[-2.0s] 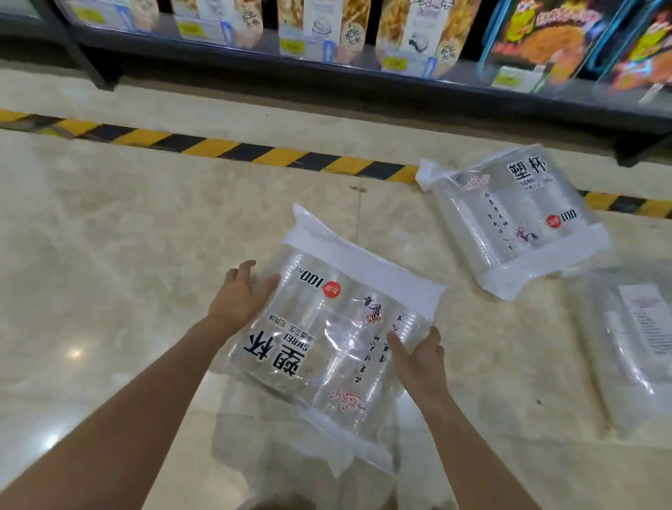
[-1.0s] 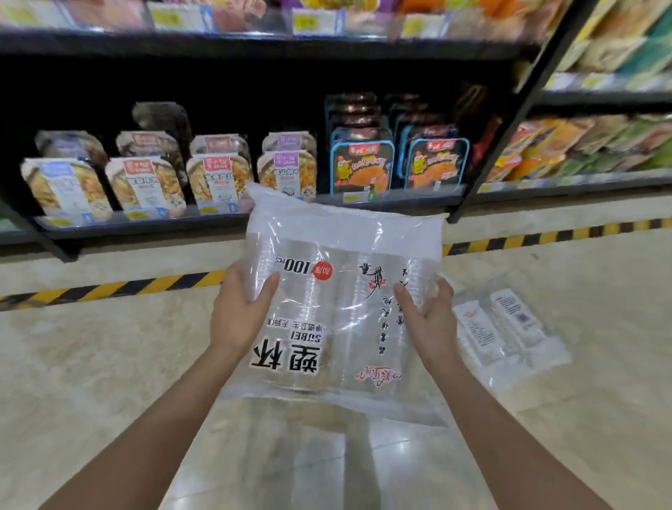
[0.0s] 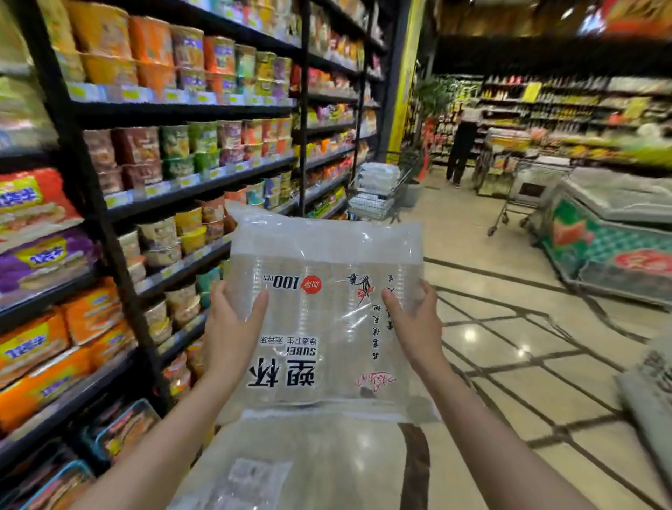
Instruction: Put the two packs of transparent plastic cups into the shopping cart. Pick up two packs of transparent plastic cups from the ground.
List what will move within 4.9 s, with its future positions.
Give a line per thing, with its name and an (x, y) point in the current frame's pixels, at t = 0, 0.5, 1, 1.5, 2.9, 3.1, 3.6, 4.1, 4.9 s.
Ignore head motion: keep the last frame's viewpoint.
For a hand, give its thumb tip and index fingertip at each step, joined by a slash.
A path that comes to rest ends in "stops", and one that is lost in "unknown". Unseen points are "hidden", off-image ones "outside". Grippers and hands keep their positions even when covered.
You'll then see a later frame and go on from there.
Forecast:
pack of transparent plastic cups: (326, 315) (435, 220) (414, 189) (401, 177) (374, 166) (373, 172) (373, 187) stops
left hand: (264, 289)/(229, 277) (388, 209)/(361, 201) (384, 182)/(367, 179) (377, 176)/(370, 171) (363, 167)/(359, 167) (363, 173)/(359, 173) (364, 187)/(360, 188) (362, 190)/(358, 190) (356, 162)/(354, 163)
right hand: (384, 289)/(418, 276) (473, 211)/(495, 207) (438, 188)/(451, 185) (417, 177)/(428, 177) (385, 168)/(391, 171) (384, 174)/(391, 178) (383, 190)/(389, 196) (382, 191)/(389, 197) (379, 162)/(383, 161)

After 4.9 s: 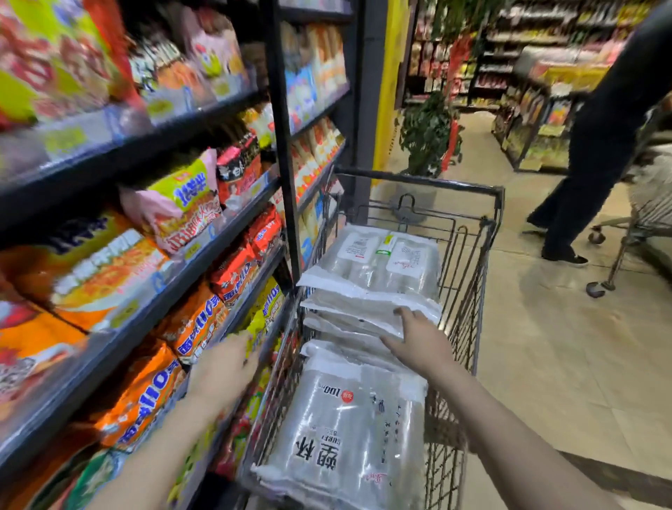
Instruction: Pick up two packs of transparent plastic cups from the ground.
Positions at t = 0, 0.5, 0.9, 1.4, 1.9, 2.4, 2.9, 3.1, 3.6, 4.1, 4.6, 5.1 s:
left hand: (256, 345)/(250, 338) outside unknown
right hand: (377, 328)/(394, 304) (234, 401)/(242, 340) unknown

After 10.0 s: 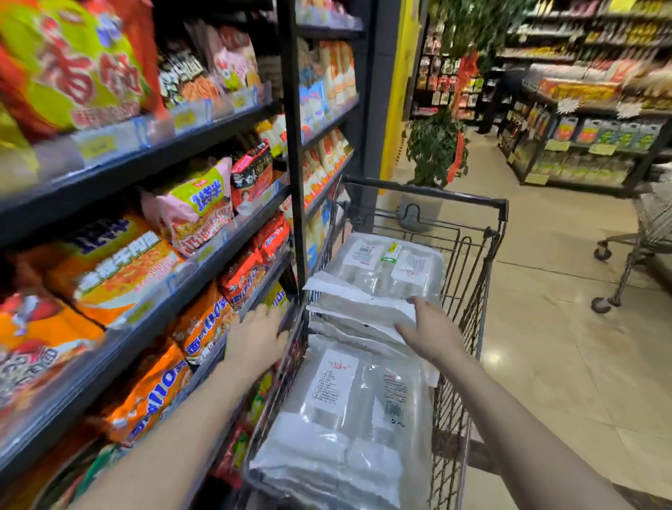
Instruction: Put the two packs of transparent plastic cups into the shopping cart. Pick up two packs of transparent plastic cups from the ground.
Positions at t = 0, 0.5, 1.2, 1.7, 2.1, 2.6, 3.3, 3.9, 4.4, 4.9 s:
left hand: (286, 328)/(276, 308) outside unknown
right hand: (395, 318)/(408, 294) (255, 445)/(255, 380) unknown

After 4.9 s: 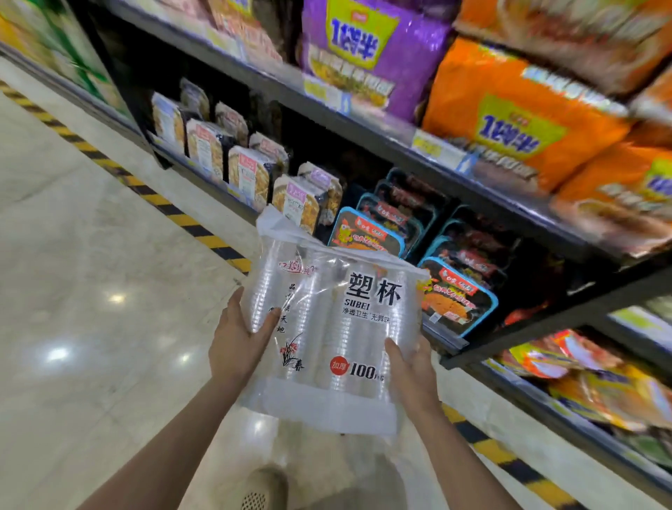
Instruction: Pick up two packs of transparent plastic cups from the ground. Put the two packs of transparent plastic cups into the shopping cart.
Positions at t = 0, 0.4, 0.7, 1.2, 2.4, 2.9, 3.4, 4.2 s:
pack of transparent plastic cups: (331, 328) (515, 305) hidden hidden hidden hidden hidden hidden
left hand: (280, 304)/(242, 286) (329, 121)/(190, 85) unknown
right hand: (386, 339)/(410, 327) outside unknown

